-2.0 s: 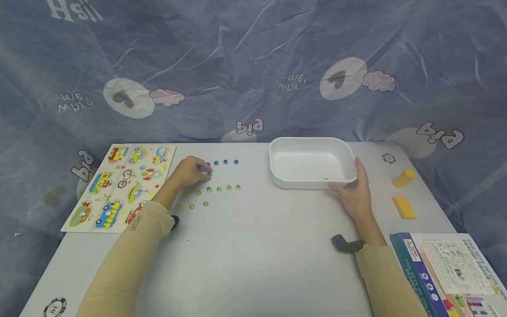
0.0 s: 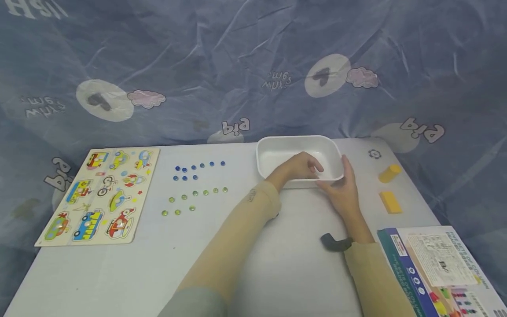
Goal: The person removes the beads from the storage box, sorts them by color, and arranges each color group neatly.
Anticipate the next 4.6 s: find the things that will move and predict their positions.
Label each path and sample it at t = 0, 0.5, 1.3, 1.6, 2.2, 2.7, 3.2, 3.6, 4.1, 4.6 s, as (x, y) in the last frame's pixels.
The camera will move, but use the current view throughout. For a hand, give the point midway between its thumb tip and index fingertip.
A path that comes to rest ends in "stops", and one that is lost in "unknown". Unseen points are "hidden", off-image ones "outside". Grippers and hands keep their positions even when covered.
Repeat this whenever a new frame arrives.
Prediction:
green glass bead: hidden hidden (315, 157) (296, 160) (211, 182) (205, 200) (206, 205) stops
left hand: (326, 174) (322, 179) (324, 159) (305, 161) (218, 183) (212, 202) (213, 206) (212, 206) (213, 204) (263, 182)

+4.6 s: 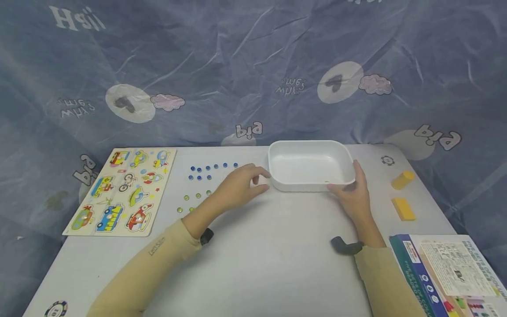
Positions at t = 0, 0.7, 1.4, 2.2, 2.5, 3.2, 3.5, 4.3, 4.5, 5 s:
green glass bead: (326, 181) (326, 181) hidden hidden hidden (307, 164) (255, 176) (230, 202) stops
left hand: (274, 182) (326, 174) (335, 182) (332, 184) (333, 179) (312, 167) (262, 178) (237, 203) stops

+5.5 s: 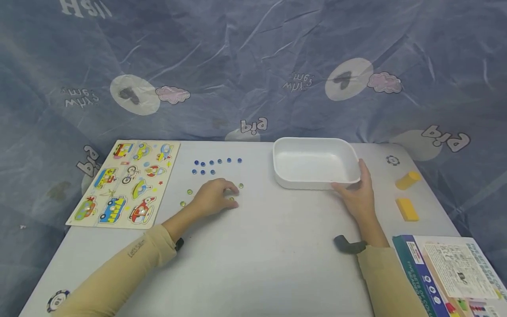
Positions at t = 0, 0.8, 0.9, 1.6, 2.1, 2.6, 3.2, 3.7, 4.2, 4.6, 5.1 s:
blue glass bead: hidden hidden hidden hidden hidden hidden (336, 173) (322, 156) (236, 154) (220, 164) (221, 168)
left hand: (245, 200) (311, 200) (317, 188) (341, 174) (334, 180) (339, 182) (344, 175) (328, 159) (242, 156) (226, 166) (228, 169)

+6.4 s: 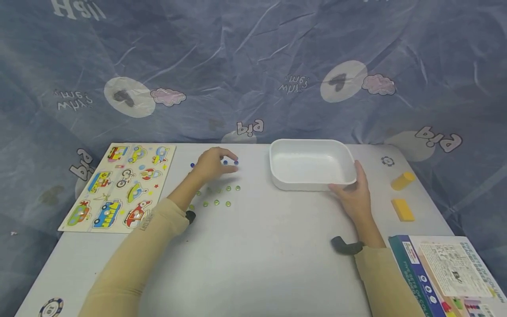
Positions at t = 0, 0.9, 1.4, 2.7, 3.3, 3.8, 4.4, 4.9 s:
green glass bead: hidden hidden hidden hidden hidden (347, 165) (290, 163) (250, 188)
left hand: (243, 163) (295, 175) (303, 182) (346, 188) (342, 183) (355, 168) (297, 168) (256, 190)

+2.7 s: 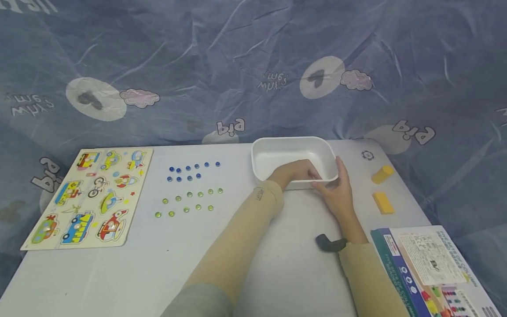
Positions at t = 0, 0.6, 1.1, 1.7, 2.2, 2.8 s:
green glass bead: hidden hidden (328, 162) (269, 165) (231, 191) (223, 203)
left hand: (327, 185) (324, 180) (335, 165) (277, 169) (238, 192) (231, 203)

